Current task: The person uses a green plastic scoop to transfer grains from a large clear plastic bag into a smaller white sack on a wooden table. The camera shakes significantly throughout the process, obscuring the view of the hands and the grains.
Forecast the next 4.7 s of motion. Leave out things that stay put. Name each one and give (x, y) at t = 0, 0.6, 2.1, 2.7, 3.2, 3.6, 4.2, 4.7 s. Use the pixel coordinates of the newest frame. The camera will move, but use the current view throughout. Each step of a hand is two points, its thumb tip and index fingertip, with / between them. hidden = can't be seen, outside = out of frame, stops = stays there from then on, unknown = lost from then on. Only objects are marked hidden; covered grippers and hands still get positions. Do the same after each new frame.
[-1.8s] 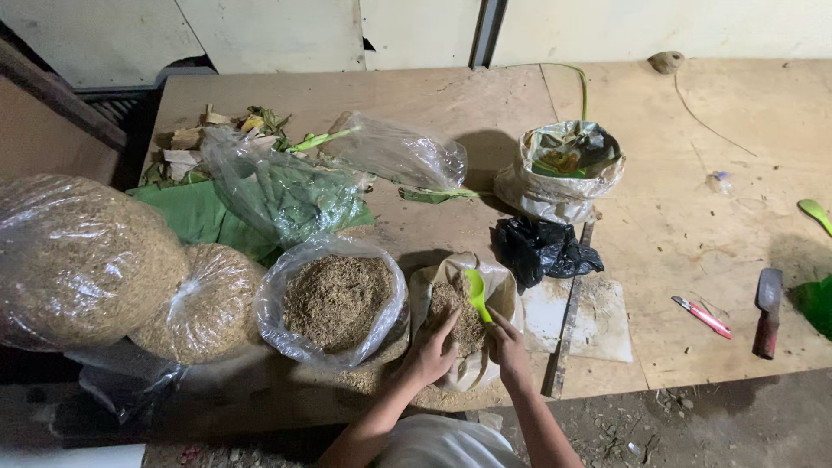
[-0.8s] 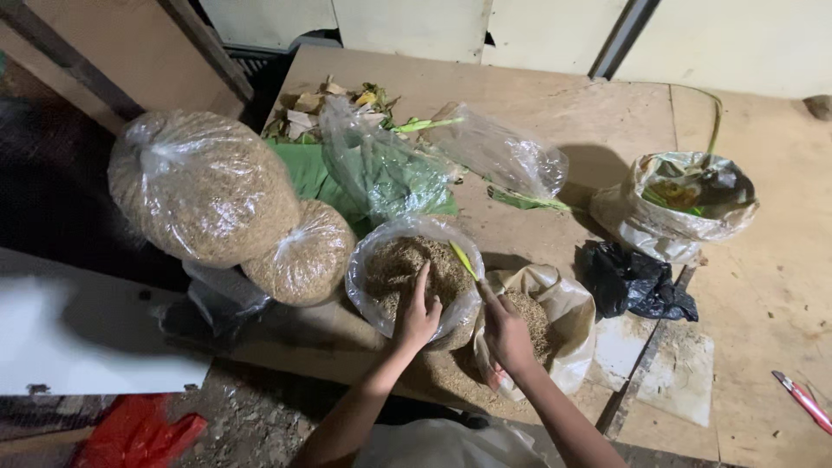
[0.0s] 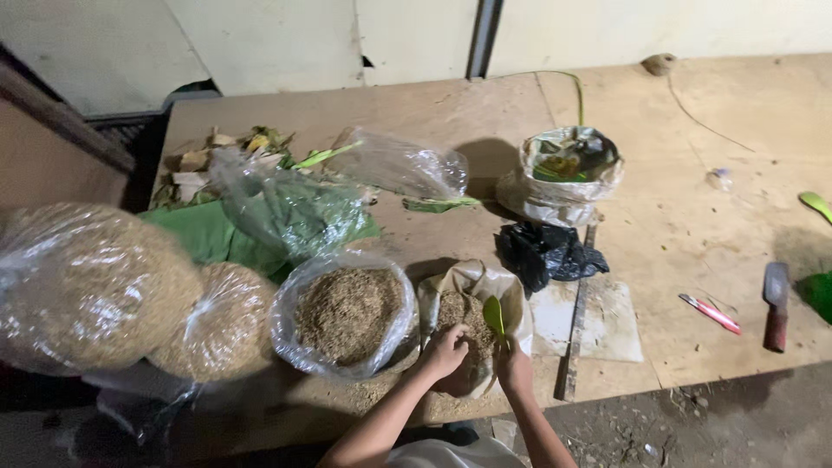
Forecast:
green plastic scoop: (494, 317) (492, 330) (489, 320) (498, 299) (409, 280) (349, 290) (444, 276) (500, 324)
left hand: (466, 342)/(467, 329) (484, 331)/(466, 309) (491, 330)/(484, 307) (474, 290)/(479, 285) (367, 296)/(375, 289) (312, 324)/(309, 309) (404, 301)/(411, 296) (477, 342)/(465, 315)
right hand: (503, 346)/(506, 332) (498, 349)/(494, 334) (498, 340)/(498, 331) (510, 323)/(507, 310) (433, 309)/(427, 294) (390, 331)/(376, 304) (459, 311)/(462, 292) (500, 359)/(506, 336)

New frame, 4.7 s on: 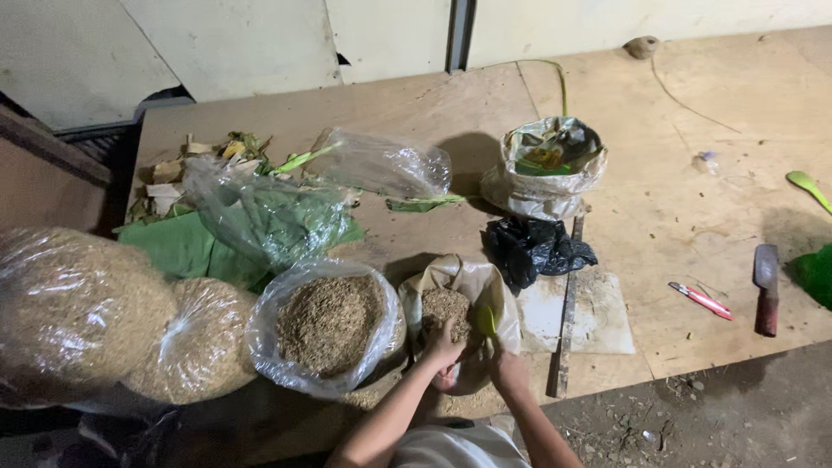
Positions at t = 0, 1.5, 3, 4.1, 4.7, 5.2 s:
green plastic scoop: (486, 321) (484, 312) (389, 278) (482, 321) (471, 327) (473, 324)
left hand: (464, 340)/(452, 313) (454, 325)/(457, 303) (338, 321)/(348, 318) (461, 328)/(455, 314) (463, 342)/(457, 316) (463, 336)/(459, 313)
right hand: (487, 356)/(493, 333) (500, 331)/(494, 319) (419, 317)/(414, 299) (490, 342)/(491, 326) (485, 344)/(478, 332) (491, 344)/(482, 332)

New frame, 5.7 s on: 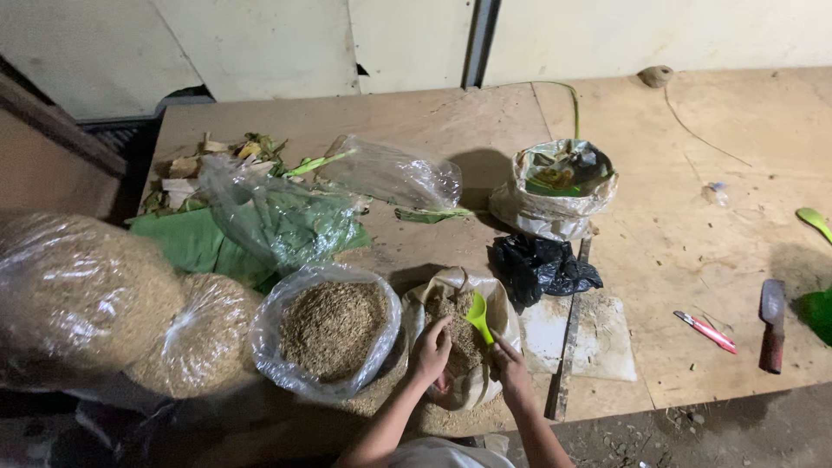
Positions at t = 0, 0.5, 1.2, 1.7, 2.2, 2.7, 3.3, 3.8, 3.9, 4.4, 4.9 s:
green plastic scoop: (477, 316) (416, 294) (360, 304) (462, 314) (509, 325) (474, 337) (477, 335) (481, 308) (472, 299) (370, 298) (372, 300)
left hand: (449, 334)/(452, 316) (370, 336)/(378, 322) (325, 350)/(328, 335) (427, 343)/(434, 338) (461, 347)/(450, 314) (467, 343)/(451, 315) (467, 354)/(471, 322) (453, 323)/(451, 297) (440, 319)/(434, 292) (329, 344)/(302, 317) (326, 345)/(304, 316)
right hand: (496, 345)/(490, 330) (444, 326)/(434, 311) (401, 346)/(380, 320) (478, 356)/(477, 334) (517, 361)/(515, 339) (485, 353)/(482, 343) (494, 352)/(487, 342) (502, 335)/(496, 321) (495, 329)/(488, 316) (403, 324)/(398, 330) (397, 337)/(393, 316)

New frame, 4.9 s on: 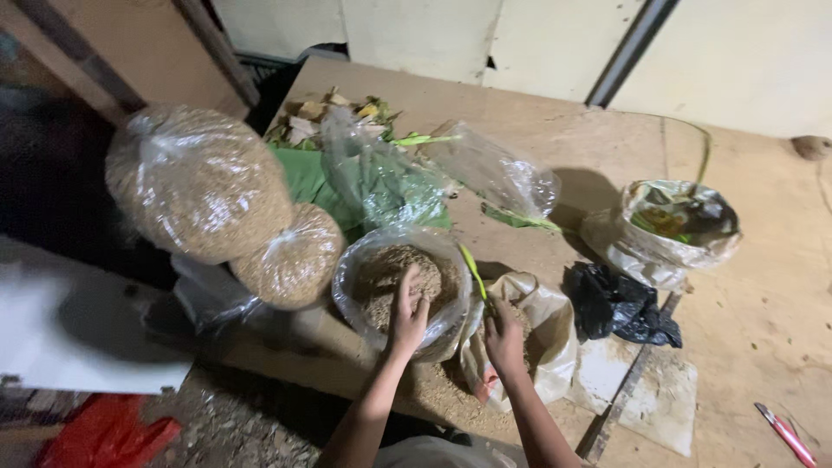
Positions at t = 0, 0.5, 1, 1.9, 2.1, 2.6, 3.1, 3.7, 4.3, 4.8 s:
green plastic scoop: (473, 273) (573, 331) (552, 347) (522, 343) (531, 337) (523, 295) (454, 269) (552, 294) (571, 332) (577, 326)
left hand: (424, 298)/(413, 267) (515, 331)/(511, 304) (507, 350)/(492, 318) (493, 364)/(498, 341) (498, 360)/(501, 346) (479, 323)/(487, 314) (450, 314)/(458, 304) (498, 344)/(482, 315) (521, 310)/(504, 271) (516, 282)/(513, 277)
right hand: (488, 314)/(489, 294) (576, 352)/(576, 348) (555, 364)/(556, 358) (524, 351)/(519, 344) (533, 353)/(533, 343) (529, 320)/(526, 308) (470, 301)/(469, 286) (546, 333)/(555, 329) (569, 360)/(570, 356) (580, 348)/(583, 349)

